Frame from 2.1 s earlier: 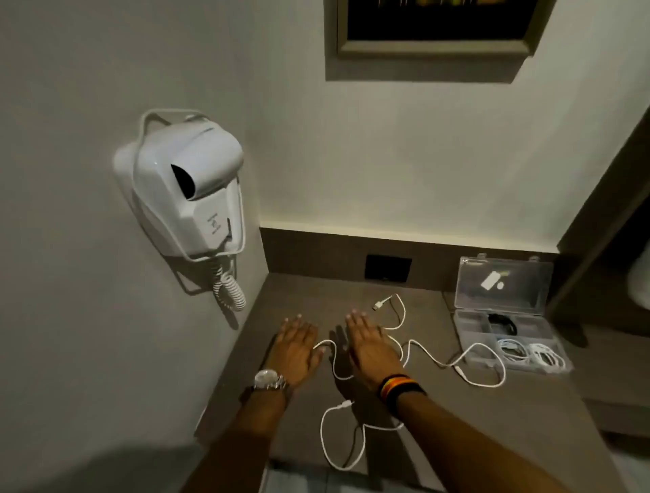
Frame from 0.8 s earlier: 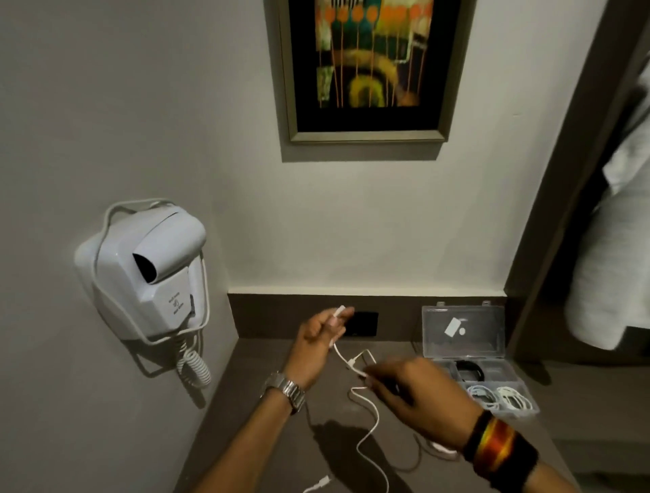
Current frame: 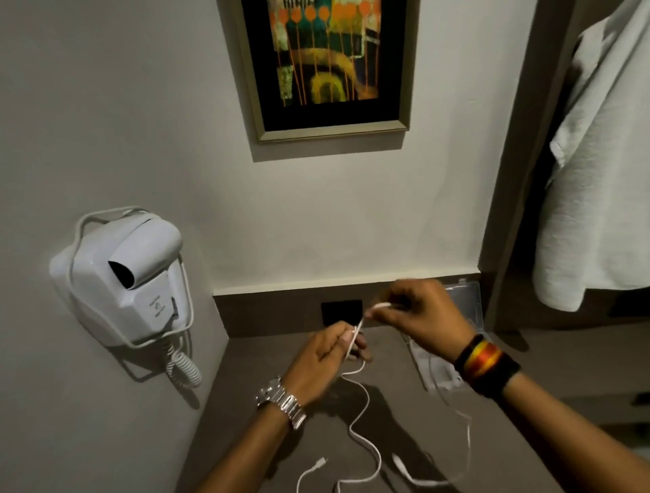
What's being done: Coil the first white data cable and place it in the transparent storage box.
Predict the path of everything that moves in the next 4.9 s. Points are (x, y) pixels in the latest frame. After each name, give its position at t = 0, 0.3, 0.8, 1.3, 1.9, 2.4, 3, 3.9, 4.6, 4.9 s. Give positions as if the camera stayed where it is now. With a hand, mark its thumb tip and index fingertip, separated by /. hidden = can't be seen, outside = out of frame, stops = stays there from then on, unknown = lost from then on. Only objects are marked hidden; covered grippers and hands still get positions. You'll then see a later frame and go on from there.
white data cable: (359, 327) (337, 324) (369, 340) (347, 337) (331, 334) (366, 336) (364, 335) (359, 336) (367, 336) (373, 338)
left hand: (350, 327)/(361, 343) (311, 300)/(333, 305) (357, 330)/(373, 352) (345, 331)/(350, 348) (323, 316)/(336, 327) (357, 328)/(372, 344) (351, 318)/(359, 339) (343, 322)/(353, 342) (348, 322)/(359, 342) (358, 328)/(364, 345)
right hand: (369, 312)/(376, 314) (363, 355)/(370, 379) (384, 310)/(387, 310) (369, 346)/(370, 350) (354, 371)/(352, 377) (379, 316)/(373, 318) (382, 322)/(374, 319) (369, 344)/(365, 311) (391, 329)/(385, 323) (394, 328)/(407, 319)

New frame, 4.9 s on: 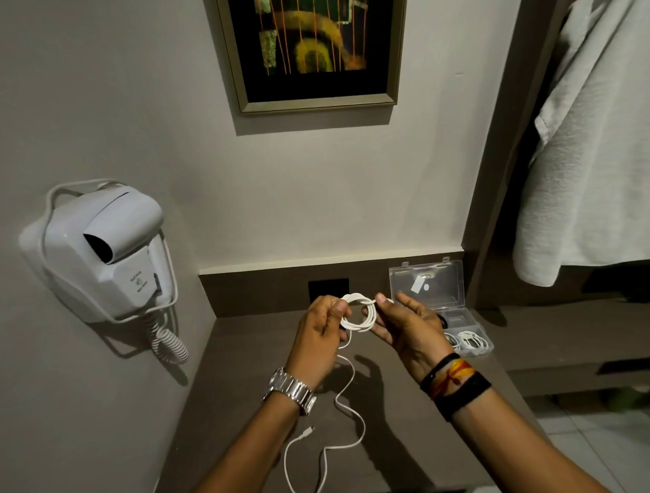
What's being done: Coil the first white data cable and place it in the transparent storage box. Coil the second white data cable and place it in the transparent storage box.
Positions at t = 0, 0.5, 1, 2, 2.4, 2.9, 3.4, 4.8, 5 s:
white data cable: (357, 312) (348, 306) (354, 310) (360, 332) (366, 336) (387, 324) (416, 311) (411, 329) (411, 329)
white data cable: (355, 414) (355, 414) (355, 414) (355, 414) (355, 414) (355, 414) (355, 414) (353, 375) (374, 369)
left hand: (342, 301)/(348, 317) (333, 296)/(342, 313) (335, 300)/(348, 317) (350, 328)/(354, 337) (359, 327)/(357, 334) (386, 316)/(372, 322) (412, 310)/(408, 305) (346, 333)/(346, 328) (360, 310)/(349, 319)
right hand: (378, 301)/(391, 293) (357, 314)/(347, 311) (365, 316)/(358, 304) (373, 334)/(369, 333) (378, 336)/(377, 345) (398, 326)/(402, 334) (424, 316)/(431, 311) (378, 346)/(377, 337) (353, 336)/(354, 324)

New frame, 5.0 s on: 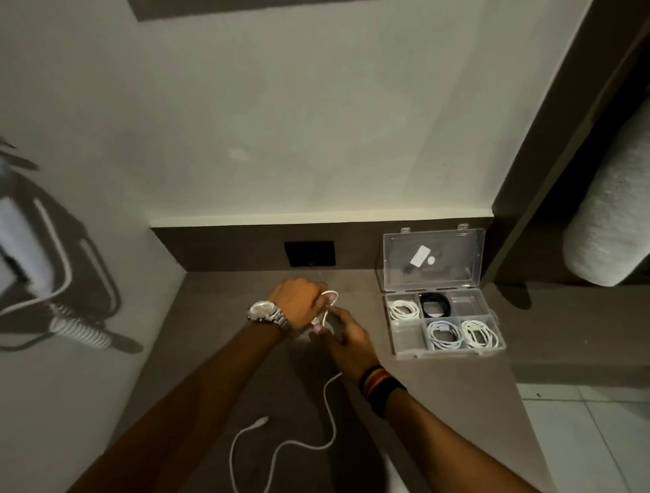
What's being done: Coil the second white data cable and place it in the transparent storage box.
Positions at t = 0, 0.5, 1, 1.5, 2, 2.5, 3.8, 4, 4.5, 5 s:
white data cable: (327, 391) (241, 352) (104, 484) (131, 389) (180, 424) (131, 429) (97, 393) (65, 447) outside (125, 482)
left hand: (334, 293)/(322, 299) (232, 290)/(235, 315) (199, 290)/(220, 283) (205, 275)/(226, 276) (258, 315)/(286, 331) (236, 293)/(249, 306) (184, 287)/(210, 289) (209, 310)/(228, 312) (234, 357)/(261, 369) (236, 324)/(257, 335)
right hand: (319, 327)/(325, 308) (295, 319)/(291, 326) (206, 425)/(216, 413) (257, 345)/(270, 358) (307, 295)/(309, 289) (256, 370)/(267, 364) (251, 409)/(259, 426) (228, 426)/(243, 414) (289, 329)/(282, 312) (288, 316)/(284, 307)

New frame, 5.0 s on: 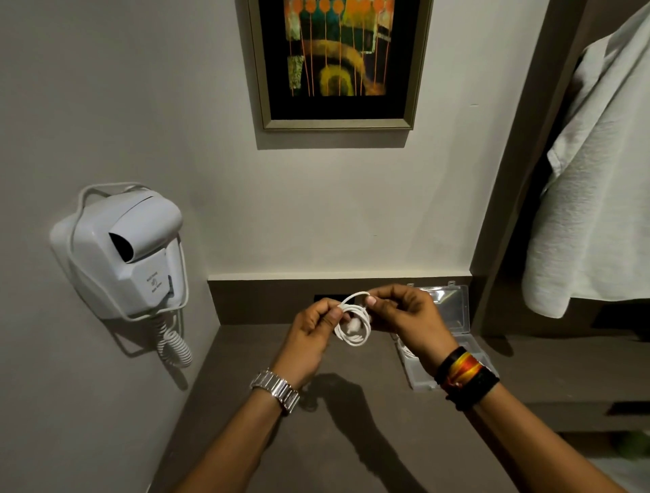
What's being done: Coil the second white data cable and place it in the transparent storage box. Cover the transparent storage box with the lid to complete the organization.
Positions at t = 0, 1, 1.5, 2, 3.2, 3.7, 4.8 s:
white data cable: (352, 321) (334, 321) (352, 322) (375, 335) (430, 346) (430, 361) (430, 363)
left hand: (338, 307)/(349, 316) (316, 309)/(325, 323) (334, 310)/(346, 324) (347, 324)/(359, 332) (427, 341)/(415, 353) (415, 372)/(414, 374) (412, 317)/(396, 303)
right hand: (370, 302)/(365, 300) (371, 322)/(372, 320) (371, 327)/(357, 319) (386, 341)/(389, 331) (441, 352)/(437, 347) (437, 364)/(435, 362) (455, 314)/(447, 295)

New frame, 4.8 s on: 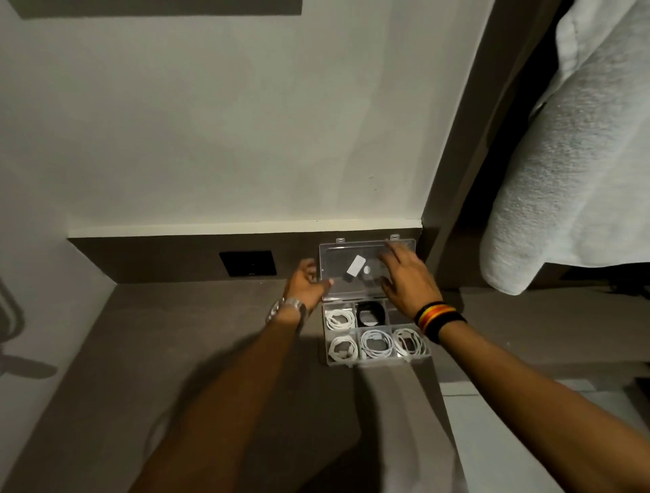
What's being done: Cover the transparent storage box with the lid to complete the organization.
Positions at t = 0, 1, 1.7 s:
transparent storage box with hinged lid: (371, 302) (374, 327) (372, 294)
left hand: (333, 285)/(319, 264) (349, 361)/(360, 330) (353, 333)/(355, 307)
right hand: (387, 282)/(383, 256) (413, 374)/(396, 337) (398, 343)/(391, 304)

